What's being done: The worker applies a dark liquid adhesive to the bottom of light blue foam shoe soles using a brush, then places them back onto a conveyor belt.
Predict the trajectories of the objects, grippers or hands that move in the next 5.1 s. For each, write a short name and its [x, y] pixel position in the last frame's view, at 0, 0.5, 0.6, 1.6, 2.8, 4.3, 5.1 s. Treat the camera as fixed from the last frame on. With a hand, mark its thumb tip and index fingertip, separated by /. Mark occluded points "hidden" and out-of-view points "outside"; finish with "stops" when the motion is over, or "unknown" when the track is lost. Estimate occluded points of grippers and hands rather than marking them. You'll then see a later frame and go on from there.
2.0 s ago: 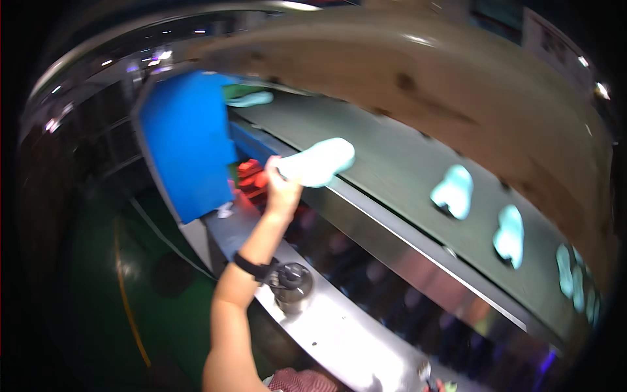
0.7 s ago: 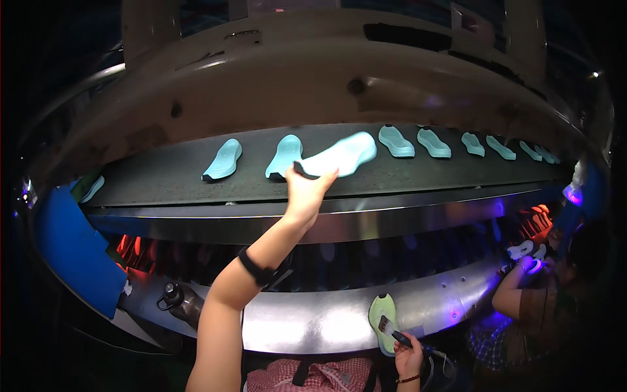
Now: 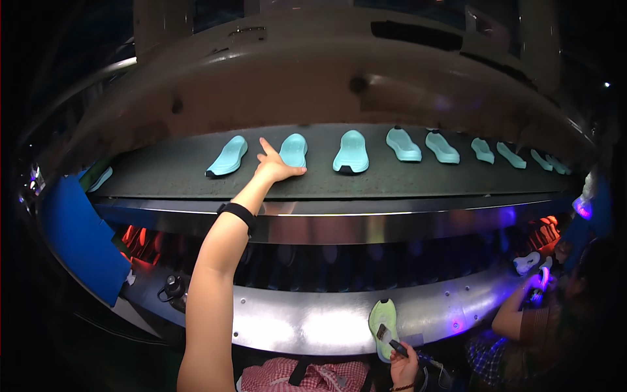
light blue foam sole: [351, 153] [351, 153] [351, 153] [345, 150] [321, 155] stops
light blue foam sole: [404, 145] [404, 145] [404, 145] [404, 145] [378, 244] [304, 321] [321, 326]
black-handled glue brush: [397, 346] [395, 347] [396, 346] [398, 351] [398, 337] [332, 345] [345, 323]
left hand: [304, 173]/[258, 139] [313, 173]/[270, 133] [346, 175]/[303, 136] [356, 174]/[323, 142] [350, 278]/[363, 258] [278, 300]/[308, 299] [295, 301]/[323, 301]
right hand: [413, 346]/[404, 343] [406, 349]/[398, 345] [406, 349]/[398, 345] [410, 352]/[401, 347] [396, 339]/[397, 334] [324, 349]/[320, 344] [339, 329]/[340, 319]

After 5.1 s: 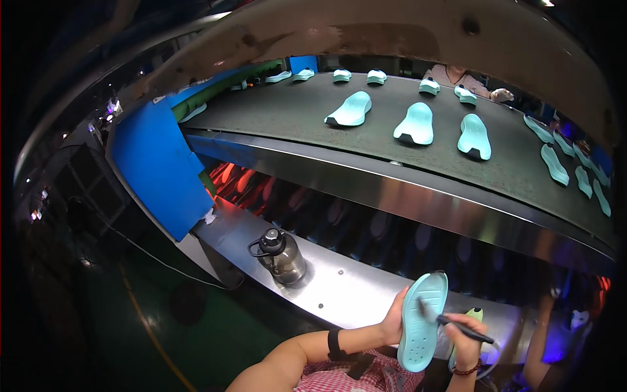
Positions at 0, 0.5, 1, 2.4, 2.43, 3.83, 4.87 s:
light blue foam sole: [422, 320] [420, 310] [410, 297] [441, 346] [437, 348] [411, 316] [440, 288]
black-handled glue brush: [457, 325] [456, 336] [455, 354] [440, 375] [438, 377] [444, 364] [449, 343]
left hand: [406, 287]/[434, 294] [397, 278]/[439, 288] [365, 270]/[424, 277] [424, 337]/[434, 338] [424, 337]/[432, 339] [384, 286]/[424, 295] [396, 288]/[436, 284]
right hand: [449, 330]/[453, 320] [446, 341]/[450, 331] [439, 359]/[445, 347] [437, 380]/[429, 372] [438, 381]/[429, 373] [427, 367]/[431, 356] [446, 349]/[445, 338]

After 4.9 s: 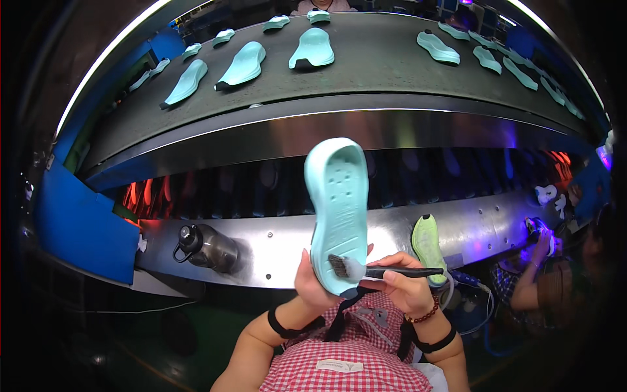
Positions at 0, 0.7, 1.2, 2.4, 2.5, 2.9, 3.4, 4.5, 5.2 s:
light blue foam sole: [338, 218] [354, 216] [381, 261] [372, 243] [368, 239] [360, 241] [363, 233] [361, 56] [361, 56]
black-handled glue brush: [386, 271] [384, 292] [388, 312] [392, 276] [392, 276] [401, 250] [382, 278] [474, 251] [472, 258]
left hand: [291, 236]/[338, 214] [309, 234]/[344, 220] [350, 249]/[373, 250] [346, 244]/[367, 238] [344, 243]/[365, 237] [344, 243]/[363, 237] [347, 234]/[363, 230] [467, 103]/[452, 72] [461, 86]/[435, 57]
right hand: [386, 279]/[379, 267] [376, 298]/[370, 285] [389, 318]/[375, 311] [384, 280]/[378, 269] [384, 277]/[380, 267] [395, 248]/[397, 238] [382, 276]/[375, 262] [469, 253]/[471, 241] [470, 261]/[472, 252]

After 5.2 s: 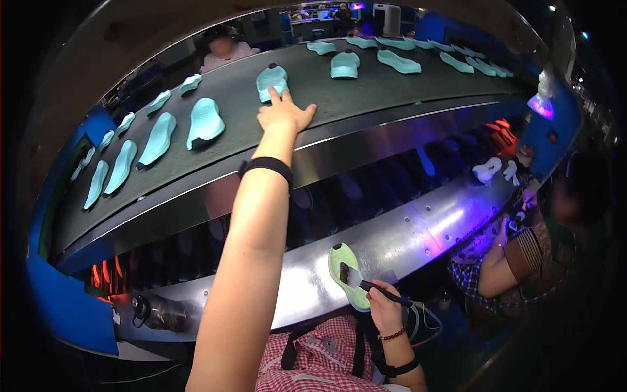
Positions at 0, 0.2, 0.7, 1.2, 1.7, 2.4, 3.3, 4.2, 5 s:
light blue foam sole: [272, 83] [271, 83] [273, 105] [274, 213] [249, 314] [244, 299] [221, 293] [253, 285] [263, 320]
black-handled glue brush: [376, 288] [376, 290] [378, 290] [372, 287] [324, 281] [267, 325] [276, 319] [291, 336] [315, 344]
left hand: [313, 108]/[280, 87] [310, 108]/[277, 83] [285, 121]/[274, 117] [235, 259]/[252, 240] [233, 315]/[272, 303] [221, 293]/[252, 282] [188, 294]/[226, 273] [226, 303]/[254, 288] [237, 318]/[262, 314]
right hand: [374, 291]/[374, 281] [373, 293]/[374, 283] [375, 292]/[374, 284] [370, 289]/[370, 281] [321, 285]/[319, 275] [265, 328]/[258, 320] [273, 336]/[262, 325] [284, 347]/[272, 338] [309, 349]/[293, 344]

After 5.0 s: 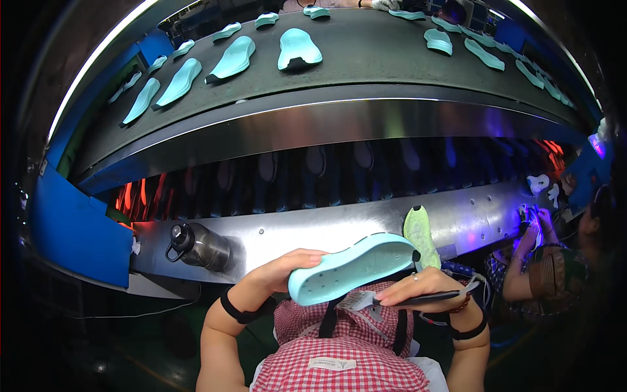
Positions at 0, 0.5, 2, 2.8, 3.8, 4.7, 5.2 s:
light blue foam sole: [353, 269] [318, 254] [311, 225] [336, 209] [365, 263] [373, 241] [371, 237]
black-handled glue brush: [408, 300] [388, 281] [388, 275] [384, 274] [396, 290] [394, 258] [383, 248]
left hand: [319, 264]/[340, 263] [289, 223]/[341, 227] [265, 216]/[318, 197] [300, 229]/[335, 210] [347, 255]/[360, 253] [354, 243]/[363, 234] [353, 242]/[359, 231]
right hand: [397, 305]/[386, 298] [381, 290]/[377, 276] [385, 287]/[377, 275] [375, 284]/[368, 269] [398, 294]/[380, 290] [378, 259]/[373, 258] [373, 247]/[374, 247]

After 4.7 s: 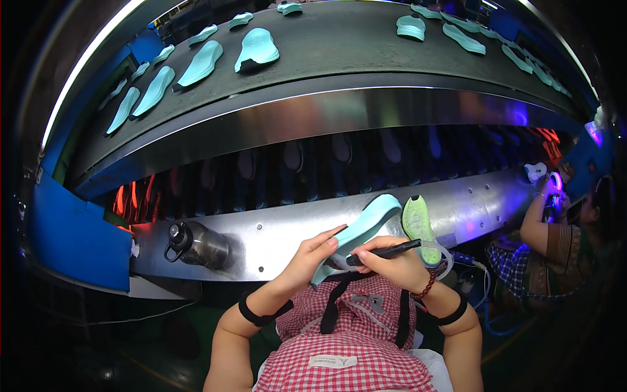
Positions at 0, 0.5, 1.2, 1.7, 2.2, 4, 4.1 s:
light blue foam sole: [357, 236] [356, 231] [354, 234] [348, 225] [352, 220] [362, 226] [361, 226]
black-handled glue brush: [377, 254] [367, 243] [388, 248] [390, 247] [378, 269] [398, 247] [399, 244]
left hand: [337, 240]/[347, 229] [337, 237]/[344, 225] [332, 234]/[345, 225] [322, 224]/[348, 224] [323, 223]/[349, 221] [336, 227]/[361, 225] [336, 228]/[361, 225]
right hand: [361, 255]/[356, 254] [357, 242]/[358, 243] [378, 245]/[373, 244] [383, 253]/[375, 243] [374, 269]/[369, 259] [394, 251]/[390, 239] [395, 247]/[392, 236]

